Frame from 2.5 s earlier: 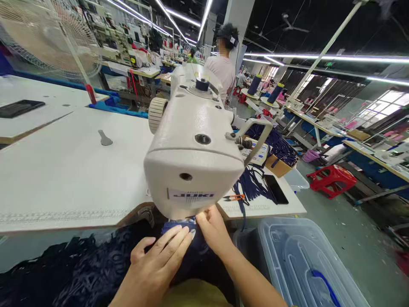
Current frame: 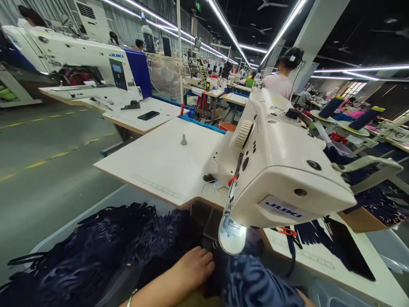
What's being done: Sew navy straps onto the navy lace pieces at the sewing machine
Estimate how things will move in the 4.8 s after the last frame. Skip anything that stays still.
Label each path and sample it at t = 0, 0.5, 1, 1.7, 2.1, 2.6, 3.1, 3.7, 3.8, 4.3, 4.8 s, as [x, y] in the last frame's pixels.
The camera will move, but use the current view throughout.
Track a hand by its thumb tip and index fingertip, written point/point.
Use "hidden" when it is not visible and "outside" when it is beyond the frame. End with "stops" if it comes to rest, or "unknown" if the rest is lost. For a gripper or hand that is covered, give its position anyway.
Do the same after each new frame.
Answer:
navy lace garment piece: [246, 275] [242, 283] [236, 267] [235, 257] [240, 255] [241, 252] [244, 252] [242, 251] [242, 251] [248, 252] [242, 254]
left hand: [215, 282]/[216, 279] [231, 274]/[229, 277] [226, 266]/[236, 263] [222, 244]/[233, 234] [229, 248]/[245, 241] [227, 237]/[241, 231] [228, 240]/[240, 230] [227, 238]/[238, 228] [228, 238]/[239, 229] [245, 252]/[246, 231] [230, 254]/[245, 240]

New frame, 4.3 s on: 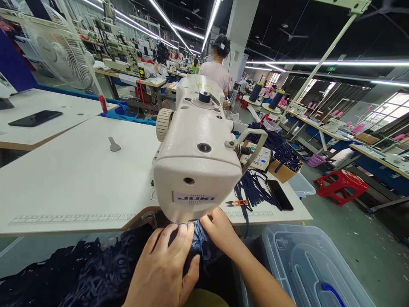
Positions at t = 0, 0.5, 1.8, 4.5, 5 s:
navy lace garment piece: [200, 246] [194, 251] [201, 256] hidden hidden
left hand: [194, 250]/[195, 227] [181, 259]/[195, 235] [186, 253]/[191, 230] unknown
right hand: [201, 213]/[200, 215] [200, 218]/[202, 217] [201, 214]/[198, 214] [242, 183]/[243, 181] [253, 169]/[250, 175]

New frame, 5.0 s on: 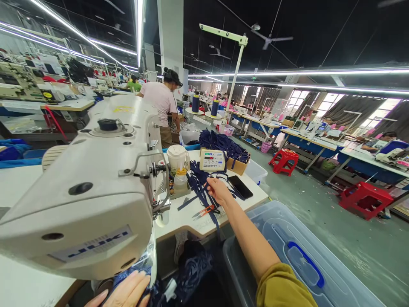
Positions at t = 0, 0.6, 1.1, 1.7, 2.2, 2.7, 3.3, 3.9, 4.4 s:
navy lace garment piece: hidden [148, 305] [150, 300] [141, 301] [144, 303] [148, 296] [153, 291] [152, 295] [153, 297]
navy strap: [210, 196] [177, 244] [165, 243] [176, 217] [177, 222] [178, 221] [182, 215] hidden hidden
right hand: [207, 176]/[206, 183] [186, 211]/[187, 219] [176, 230]/[170, 228] [154, 263]/[158, 257] [150, 265]/[154, 259] [149, 266]/[153, 260] [152, 249]/[153, 249] [144, 247]/[138, 243] [147, 241]/[137, 246]

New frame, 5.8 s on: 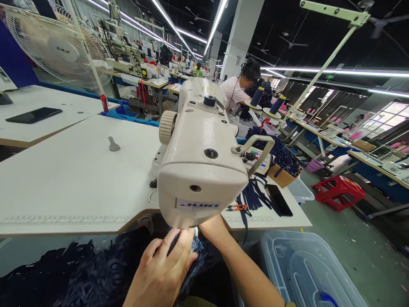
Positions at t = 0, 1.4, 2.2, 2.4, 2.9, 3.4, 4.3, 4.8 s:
navy lace garment piece: [199, 254] [187, 242] [168, 245] [180, 250] [190, 261] [196, 258] [198, 250] [204, 246]
right hand: [192, 210]/[187, 210] [195, 246]/[198, 254] [185, 239]/[184, 238] [189, 242]/[186, 238] [199, 230]/[199, 230] [200, 223]/[200, 223] [201, 222]/[201, 226] [223, 235]/[228, 239]

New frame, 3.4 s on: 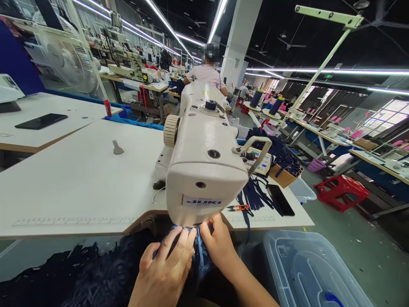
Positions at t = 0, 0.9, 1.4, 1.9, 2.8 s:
navy lace garment piece: [201, 256] [202, 248] [207, 245] [185, 245] [187, 240]
right hand: [204, 222]/[203, 222] [204, 222]/[204, 225] [226, 234]/[231, 238] [216, 227]/[215, 222] [203, 226]/[197, 220]

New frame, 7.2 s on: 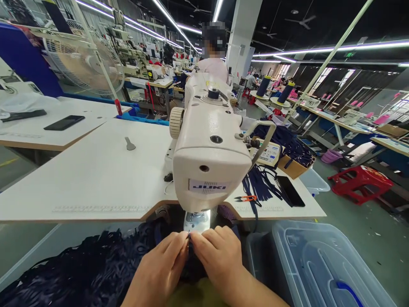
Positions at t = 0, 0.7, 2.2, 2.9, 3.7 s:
navy lace garment piece: [194, 264] [198, 261] [195, 259] [193, 246] [200, 251]
navy strap: [189, 236] [196, 240] [201, 245] [220, 252] [213, 221]
left hand: [186, 248]/[188, 242] [190, 254]/[192, 242] [201, 255]/[199, 259] [205, 262]/[208, 254] [202, 238]/[201, 228]
right hand: [197, 237]/[193, 236] [204, 238]/[195, 230] [208, 251]/[199, 255] [212, 254]/[209, 260] [204, 227]/[201, 226]

